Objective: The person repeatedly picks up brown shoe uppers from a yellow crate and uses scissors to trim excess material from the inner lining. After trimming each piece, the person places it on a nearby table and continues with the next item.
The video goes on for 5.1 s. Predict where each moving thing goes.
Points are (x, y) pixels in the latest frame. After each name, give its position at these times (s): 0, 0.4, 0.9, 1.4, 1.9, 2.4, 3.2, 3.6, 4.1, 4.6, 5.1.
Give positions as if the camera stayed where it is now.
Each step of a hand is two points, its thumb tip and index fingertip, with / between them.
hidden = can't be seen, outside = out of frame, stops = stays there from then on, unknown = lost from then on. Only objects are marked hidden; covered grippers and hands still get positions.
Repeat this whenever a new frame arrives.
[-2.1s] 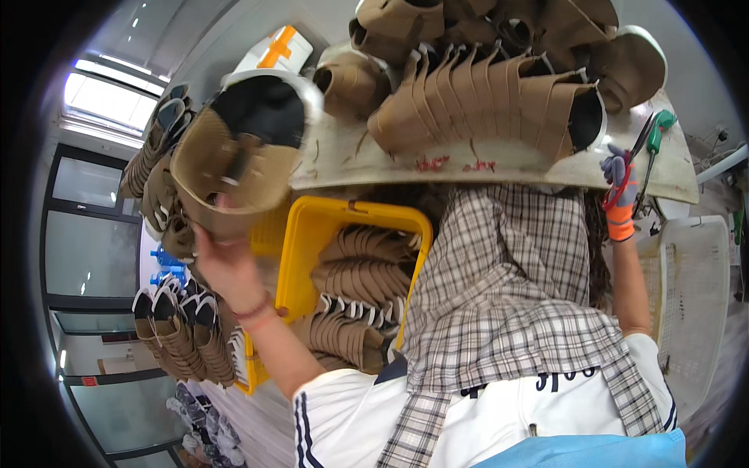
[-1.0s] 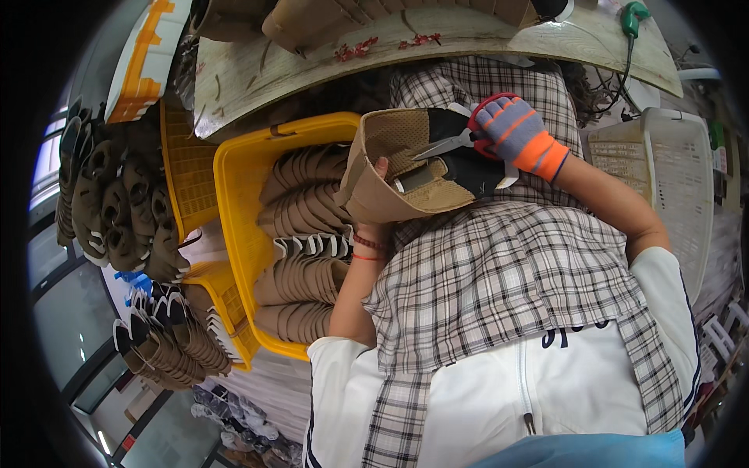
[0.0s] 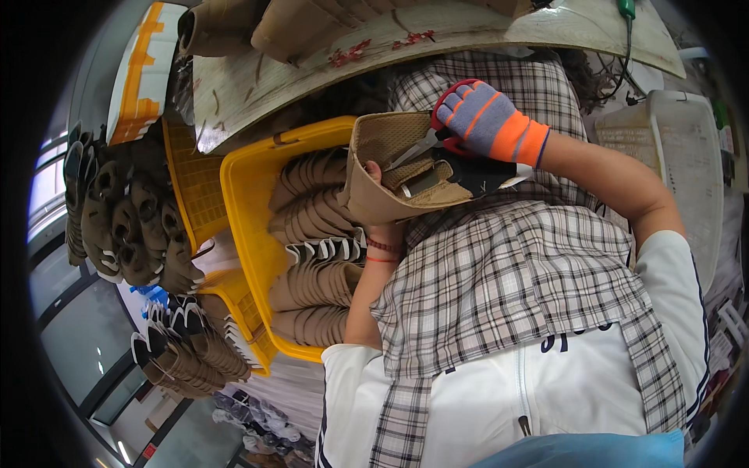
red-handled scissors: (432, 138) (437, 139) (435, 136) (462, 164) (442, 183) (466, 167) (445, 183) (463, 163) (447, 185) (450, 191) (452, 164)
brown shoe upper: (424, 167) (425, 169) (422, 170) (412, 174) (411, 191) (419, 187) (417, 189) (422, 185) (420, 189) (422, 189) (422, 183)
left hand: (367, 164)/(380, 149) (368, 163)/(381, 149) (367, 164)/(381, 146) (375, 205)/(378, 198) (384, 221)/(390, 209) (391, 222)/(397, 208) (394, 221)/(392, 208) (396, 221)/(398, 208) (396, 221)/(396, 206) (397, 222)/(395, 209) (368, 190)/(371, 175)
right hand: (451, 140)/(445, 116) (456, 138)/(451, 114) (459, 133)/(453, 113) (481, 168)/(474, 147) (469, 179)/(462, 163) (487, 173)/(484, 152) (474, 182)/(462, 161) (479, 185)/(482, 153) (464, 214)/(477, 169) (463, 207)/(482, 181) (476, 175)/(497, 183)

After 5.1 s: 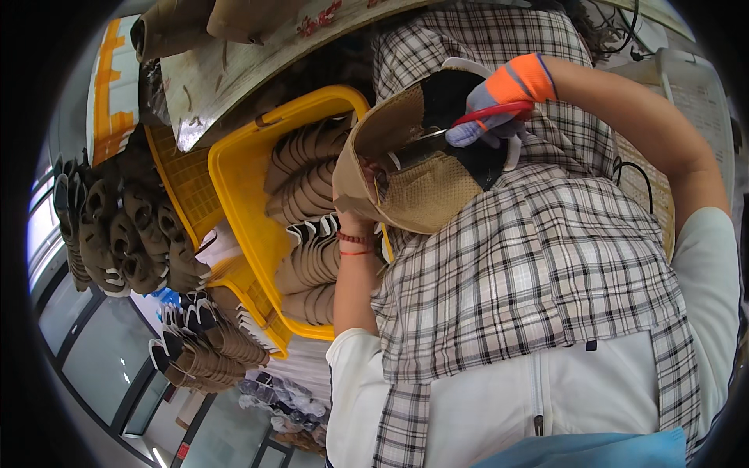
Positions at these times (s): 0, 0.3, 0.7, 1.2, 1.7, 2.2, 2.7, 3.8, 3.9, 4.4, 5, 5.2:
red-handled scissors: (451, 128) (431, 131) (424, 134) (475, 132) (463, 116) (451, 120) (526, 73) hidden hidden hidden outside (205, 158)
brown shoe upper: (419, 150) (416, 149) (417, 147) (422, 144) (422, 145) (420, 140) (342, 133) (244, 21) (244, 21) hidden hidden hidden
nested stack of brown shoe uppers: (252, 16) (252, 16) (252, 16) (252, 16) (252, 16) (252, 16) (252, 16) (252, 16) (252, 16) outside (183, 230) (226, 279)
left hand: (359, 164)/(361, 148) (340, 161)/(347, 147) (339, 154)/(346, 148) (367, 139)/(364, 122) (368, 136)/(369, 117) (369, 138)/(369, 123) (298, 173)/(296, 119) (243, 118)/(243, 108) (240, 123)/(242, 113) (235, 20)/(243, 3) (246, 237)/(243, 204) (283, 310)/(268, 286)
right hand: (479, 138)/(504, 145) (448, 139)/(489, 138) (424, 150)/(479, 137) (482, 135)/(519, 158) (476, 118)/(504, 137) (463, 133)/(498, 136) (523, 114)/(515, 107) unknown

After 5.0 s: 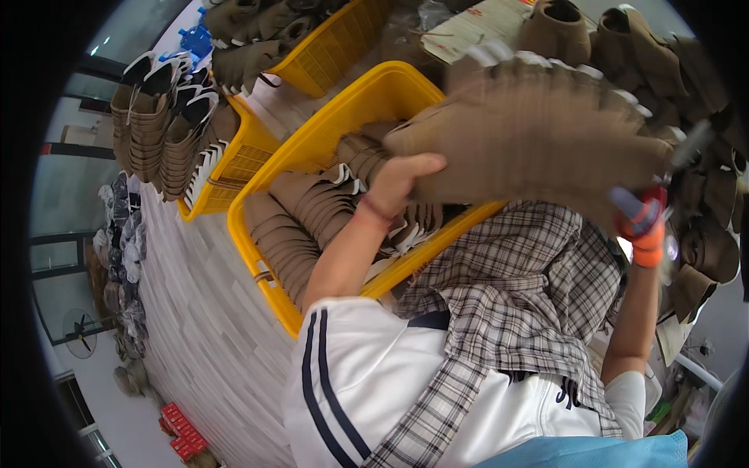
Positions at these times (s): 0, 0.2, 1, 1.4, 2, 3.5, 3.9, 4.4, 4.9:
red-handled scissors: (661, 187) (520, 117) (382, 120) (410, 131) (426, 122) (633, 230) (640, 233) (560, 280) (549, 266)
nested stack of brown shoe uppers: (532, 135) (410, 148) (340, 159) (340, 168) (358, 163) (382, 157) stops
brown shoe upper: (555, 33) (555, 33) (555, 33) (555, 33) (555, 33) (563, 37) (569, 66) (497, 259) (518, 257)
left hand: (437, 157)/(453, 142) (324, 210)/(330, 180) (308, 232)/(304, 220) (322, 227)/(310, 218) (341, 216)/(339, 208) outside (485, 44)/(495, 39) (459, 234)/(463, 235) (510, 224)/(511, 212)
right hand: (625, 204)/(624, 189) (476, 157)/(477, 139) (372, 151)/(376, 146) (392, 143)/(401, 136) (421, 133)/(426, 120) (627, 239)/(639, 237) (627, 236)/(640, 232) (565, 294)/(576, 280) (556, 277)/(568, 263)

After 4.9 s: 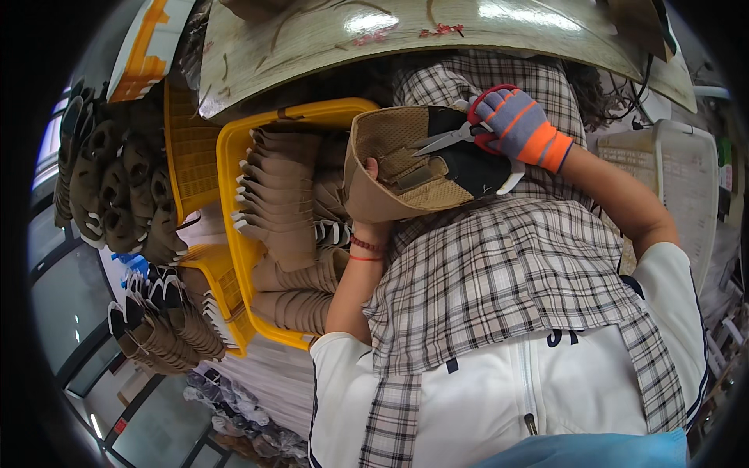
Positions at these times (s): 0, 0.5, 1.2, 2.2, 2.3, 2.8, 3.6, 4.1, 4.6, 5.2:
red-handled scissors: (465, 133) (445, 136) (430, 135) (443, 122) (456, 114) (472, 175) (468, 176) (472, 174) (436, 179) (454, 170)
brown shoe upper: (421, 163) (423, 162) (420, 166) (423, 170) (417, 168) (411, 177) stops
left hand: (371, 157)/(374, 139) (364, 158)/(372, 140) (369, 162)/(370, 147) (357, 157)/(372, 142) (351, 158)/(368, 139) (388, 215)/(380, 190) (383, 217)/(379, 198) (383, 218)/(379, 199) (382, 216)/(375, 199) (387, 216)/(386, 199)
right hand: (483, 135)/(478, 113) (469, 140)/(460, 111) (452, 138)/(448, 114) (467, 124)/(461, 102) (475, 121)/(474, 97) (496, 183)/(490, 158) (491, 183)/(484, 163) (493, 181)/(490, 161) (461, 183)/(459, 161) (476, 173)/(473, 152)

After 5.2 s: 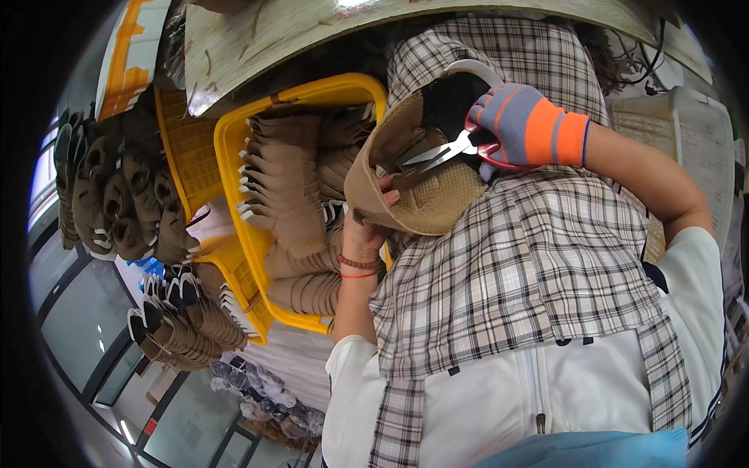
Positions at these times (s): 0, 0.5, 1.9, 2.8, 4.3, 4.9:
red-handled scissors: (462, 143) (444, 154) (469, 124) (450, 135) (487, 126) (591, 36)
brown shoe upper: (419, 156) (420, 158) (428, 153) (427, 154) (418, 143) (342, 24)
left hand: (395, 196)/(393, 177) (396, 198)/(391, 180) (359, 146)/(362, 131) (371, 145)/(369, 124) (360, 128)/(369, 115) (301, 59)/(319, 13)
right hand: (487, 145)/(482, 122) (470, 157)/(466, 134) (483, 134)/(520, 146) (476, 140)/(497, 145) (495, 120)/(522, 160) (572, 49)/(579, 41)

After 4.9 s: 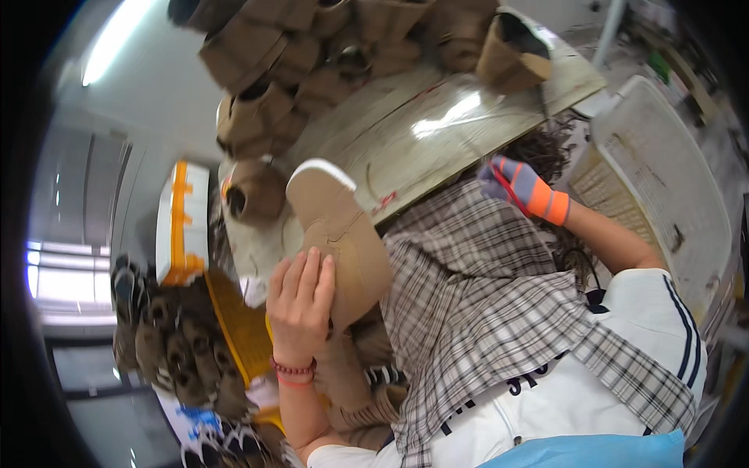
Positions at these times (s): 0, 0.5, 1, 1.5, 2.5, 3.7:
red-handled scissors: (491, 167) (512, 53) (477, 160) (413, 243) (448, 268) (455, 270)
brown shoe upper: (339, 248) (356, 169) (357, 184) stops
brown shoe upper: (515, 53) (510, 51) (463, 159) (413, 311) (417, 320) (405, 309)
left hand: (324, 284)/(325, 260) (329, 189)/(329, 172) (409, 260)/(395, 233) (369, 330)/(374, 320) (369, 343)/(376, 330) (373, 323)/(381, 314)
right hand: (483, 190)/(487, 177) (510, 67)/(518, 53) (485, 178)/(485, 161) (422, 271)/(417, 252) (459, 269)/(451, 258) (469, 271)/(459, 256)

